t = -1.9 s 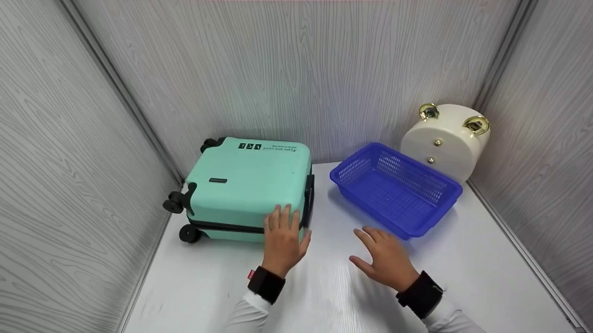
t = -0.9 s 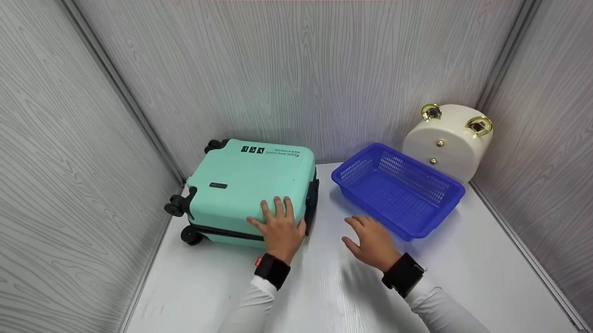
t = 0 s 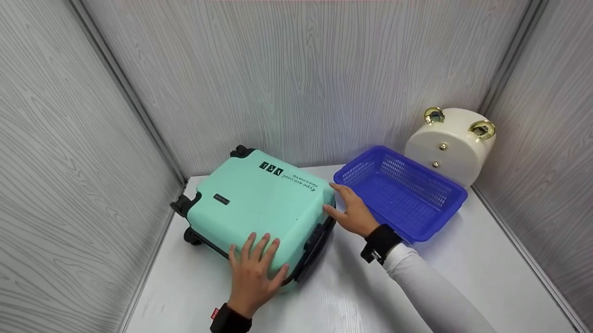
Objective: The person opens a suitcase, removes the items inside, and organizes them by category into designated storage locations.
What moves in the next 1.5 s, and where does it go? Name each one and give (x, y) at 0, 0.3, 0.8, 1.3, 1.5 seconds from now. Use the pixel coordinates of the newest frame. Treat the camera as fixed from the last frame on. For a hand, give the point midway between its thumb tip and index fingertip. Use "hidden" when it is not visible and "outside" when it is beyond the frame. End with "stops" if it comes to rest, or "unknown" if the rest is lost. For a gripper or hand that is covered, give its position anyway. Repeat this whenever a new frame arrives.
mint green suitcase: (261, 212) (261, 213) (262, 211) (278, 206) (284, 203)
left hand: (280, 247) (236, 234) (226, 224) (233, 204) (238, 196)
right hand: (323, 190) (315, 187) (312, 184) (325, 195) (330, 202)

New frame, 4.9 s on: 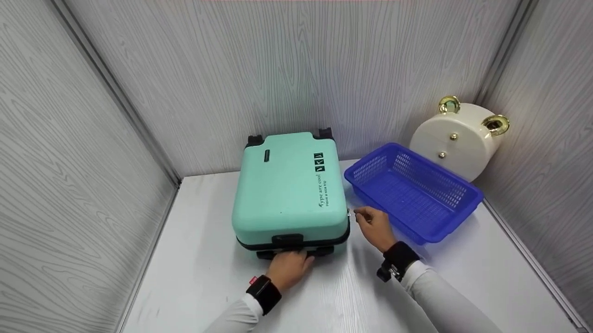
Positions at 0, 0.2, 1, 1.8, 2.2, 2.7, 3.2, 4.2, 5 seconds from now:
left hand: (304, 256) (299, 257) (289, 257) (291, 256) (291, 256) (294, 253) (297, 252) (325, 250) (324, 246)
right hand: (349, 209) (346, 216) (344, 221) (342, 216) (343, 215) (351, 229) (337, 242) (317, 205) (316, 206)

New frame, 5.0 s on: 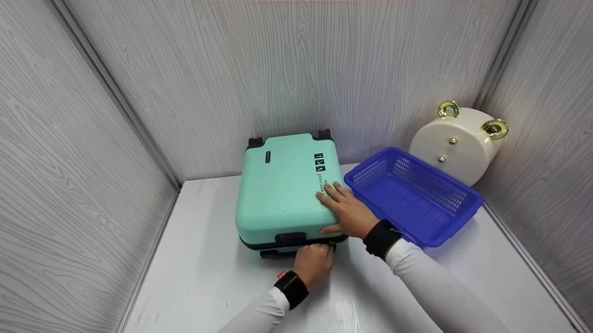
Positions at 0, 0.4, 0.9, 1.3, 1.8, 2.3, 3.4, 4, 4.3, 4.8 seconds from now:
mint green suitcase: (291, 191) (291, 192) (291, 191) (291, 192) (291, 192) (290, 192) (292, 192) (288, 196) (284, 200) (282, 206)
left hand: (324, 249) (318, 252) (287, 255) (254, 258) (231, 245) (230, 223) (248, 192) (239, 203) (238, 213) (250, 224)
right hand: (316, 209) (316, 209) (316, 209) (316, 209) (316, 209) (316, 209) (336, 203) (333, 204) (332, 195) (343, 188)

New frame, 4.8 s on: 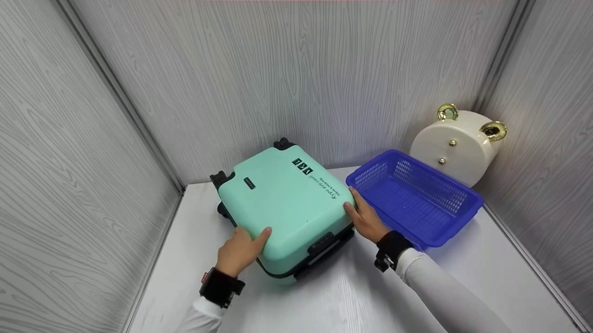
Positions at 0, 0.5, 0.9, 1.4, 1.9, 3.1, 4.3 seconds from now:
left hand: (253, 227) (230, 181) (230, 177) (223, 184) (218, 201) (235, 214) (245, 220)
right hand: (344, 191) (343, 233) (322, 252) (318, 249) (327, 230) (336, 210) (335, 205)

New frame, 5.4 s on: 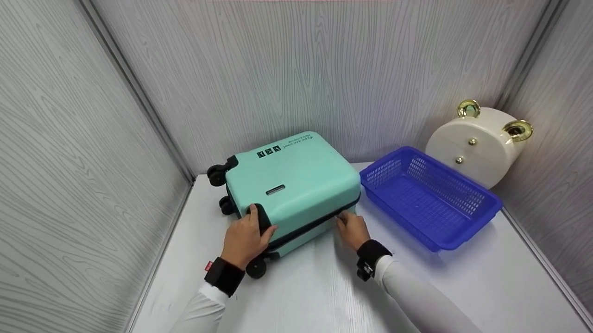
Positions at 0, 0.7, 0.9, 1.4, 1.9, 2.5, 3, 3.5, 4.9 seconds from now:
mint green suitcase: (291, 191) (292, 190) (299, 190) (306, 190) (306, 190) (302, 191) (300, 193) (295, 190) (304, 191)
left hand: (262, 211) (274, 209) (285, 210) (303, 211) (283, 203) (220, 181) (218, 187) (219, 193) (255, 217)
right hand: (332, 216) (334, 212) (334, 219) (322, 245) (318, 248) (320, 248) (327, 245) (334, 230) (325, 246)

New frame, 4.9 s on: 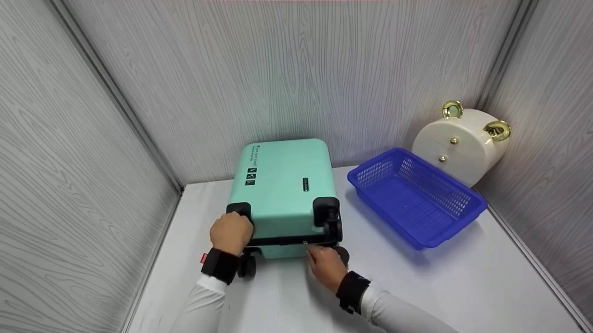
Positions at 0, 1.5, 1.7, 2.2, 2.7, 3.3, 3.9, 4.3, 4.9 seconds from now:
left hand: (237, 220) (287, 248) (288, 247) (291, 248) (278, 252) (238, 251) (218, 235) (220, 230) (215, 202)
right hand: (302, 246) (306, 203) (309, 207) (315, 206) (315, 206) (315, 206) (316, 206) (316, 206) (329, 183)

